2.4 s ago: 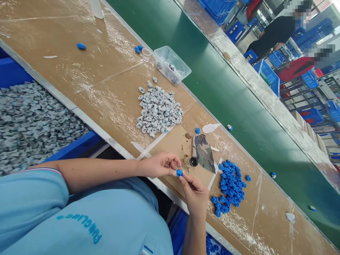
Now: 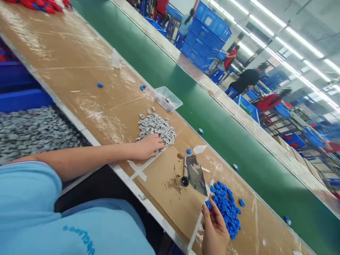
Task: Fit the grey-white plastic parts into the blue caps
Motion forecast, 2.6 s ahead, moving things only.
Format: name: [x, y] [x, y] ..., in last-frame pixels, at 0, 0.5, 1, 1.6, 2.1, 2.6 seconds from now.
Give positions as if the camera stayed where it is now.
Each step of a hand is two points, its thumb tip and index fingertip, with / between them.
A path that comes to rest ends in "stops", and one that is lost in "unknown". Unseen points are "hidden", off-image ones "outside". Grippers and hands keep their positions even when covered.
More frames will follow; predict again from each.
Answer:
blue plastic cap: [208, 205] [198, 193] [182, 177] [179, 179] [172, 179] [170, 179]
left hand: [159, 155]/[162, 152] [167, 153]/[168, 156] [174, 183]/[176, 179] [173, 188]/[178, 185] [174, 192]/[177, 186] [174, 197]/[175, 188]
right hand: [205, 207]/[211, 202] [199, 199]/[201, 192] [191, 188]/[189, 182] [185, 193]/[186, 186] [177, 195]/[176, 189] [173, 198]/[173, 193]

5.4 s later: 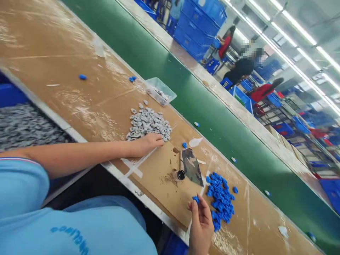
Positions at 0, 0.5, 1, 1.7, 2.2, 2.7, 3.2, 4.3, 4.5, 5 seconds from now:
blue plastic cap: [195, 200] [191, 196] [184, 182] [177, 173] [178, 173] [167, 174] [165, 176] [170, 179] [181, 178] [194, 120]
grey-white plastic part: hidden hidden [166, 171] [160, 169] [162, 169] [161, 172] [161, 174] [168, 178] [179, 176] [186, 147]
left hand: [155, 145]/[160, 148] [157, 151]/[158, 154] [169, 179]/[170, 177] [169, 179]/[172, 173] [170, 179]/[172, 174] [171, 183]/[170, 179] [170, 184]/[168, 182] [171, 186]/[167, 187] [172, 182]/[169, 182] [190, 123]/[189, 122]
right hand: [193, 202]/[197, 195] [192, 200]/[195, 192] [187, 188]/[188, 181] [186, 182]/[184, 175] [186, 181]/[185, 176] [175, 184]/[176, 178] [172, 187]/[170, 181] [170, 188]/[168, 181] [178, 197]/[179, 187] [207, 229]/[208, 227]

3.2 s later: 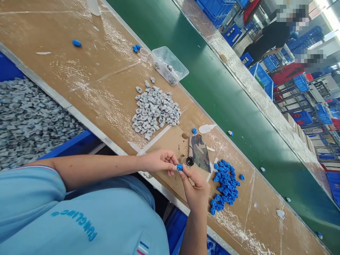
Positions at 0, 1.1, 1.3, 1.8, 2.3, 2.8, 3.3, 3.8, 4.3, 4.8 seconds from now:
blue plastic cap: [180, 167] [185, 170] [199, 171] [210, 103] [215, 111] stops
grey-white plastic part: [176, 167] [184, 171] [198, 171] [207, 136] [214, 110] stops
blue plastic cap: hidden hidden hidden [211, 208] [210, 198] [198, 178] [197, 169] [194, 162] [191, 163] [185, 166]
left hand: [180, 170]/[176, 167] [180, 172]/[176, 171] [181, 168]/[177, 167] [202, 106]/[200, 106] [184, 121]/[186, 121] [172, 138]/[177, 140] [178, 166]/[182, 165] [179, 166]/[180, 159] [177, 167]/[179, 160] [176, 168]/[178, 163]
right hand: [180, 172]/[179, 167] [178, 172]/[176, 166] [186, 181]/[187, 172] [210, 208]/[210, 205] [210, 198]/[207, 191] [197, 179]/[198, 176] [194, 172]/[197, 165] [196, 166]/[196, 162] [195, 167]/[193, 162] [186, 170]/[187, 164]

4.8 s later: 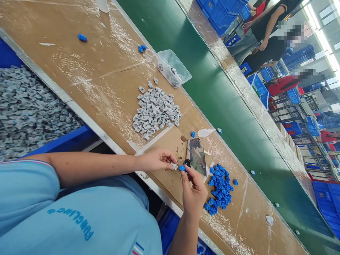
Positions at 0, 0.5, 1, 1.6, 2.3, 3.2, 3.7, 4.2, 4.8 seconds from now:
blue plastic cap: [182, 169] [176, 168] [175, 172] [175, 176] [174, 175] [177, 176] [179, 176] [177, 178] [212, 117]
grey-white plastic part: [175, 166] [173, 168] [172, 172] [171, 176] [171, 175] [175, 176] [177, 172] [176, 176] [197, 147]
left hand: [174, 170]/[176, 165] [173, 175]/[175, 166] [174, 178]/[173, 169] [172, 182]/[173, 171] [172, 183]/[174, 171] [175, 179]/[168, 182] [172, 178]/[178, 175] [171, 180]/[176, 179] [201, 118]/[194, 118]
right hand: [184, 173]/[185, 167] [179, 174]/[177, 167] [177, 178]/[175, 172] [176, 181]/[175, 176] [174, 182]/[173, 177] [175, 180]/[174, 175] [176, 183]/[177, 177] [172, 185]/[174, 181] [203, 207]/[206, 204]

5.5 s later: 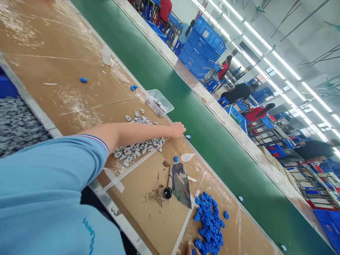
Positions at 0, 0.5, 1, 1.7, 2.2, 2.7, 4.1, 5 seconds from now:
blue plastic cap: [186, 242] [181, 231] [164, 210] [160, 194] [159, 197] [148, 198] [149, 204] [194, 142]
grey-white plastic part: hidden hidden [145, 190] [148, 188] [148, 194] [146, 198] [145, 203] [178, 160]
left hand: [182, 135]/[181, 135] [161, 157]/[166, 160] [151, 195]/[155, 191] [153, 196]/[159, 186] [152, 200]/[155, 193] [150, 206]/[154, 194] [154, 209]/[144, 211] [187, 139]/[183, 140]

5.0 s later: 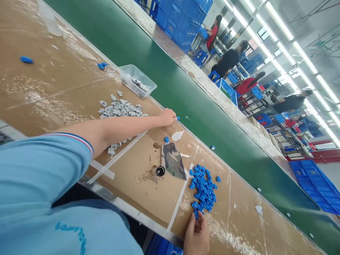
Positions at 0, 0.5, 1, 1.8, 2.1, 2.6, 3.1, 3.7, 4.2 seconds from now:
grey-white plastic part: [162, 140] [175, 121] stops
blue plastic cap: [196, 214] [196, 210] [195, 207] [164, 171] [162, 173] [167, 175] [147, 180] [143, 184] [144, 182]
grey-white plastic part: hidden hidden hidden [139, 172] [145, 176] [144, 178] [142, 180] stops
left hand: [176, 120]/[173, 121] [174, 118]/[174, 117] [137, 136]/[138, 138] [142, 179]/[145, 172] [145, 180]/[146, 173] [145, 182]/[146, 175] [144, 186]/[146, 177] [141, 191]/[146, 180] [142, 187]/[147, 177]

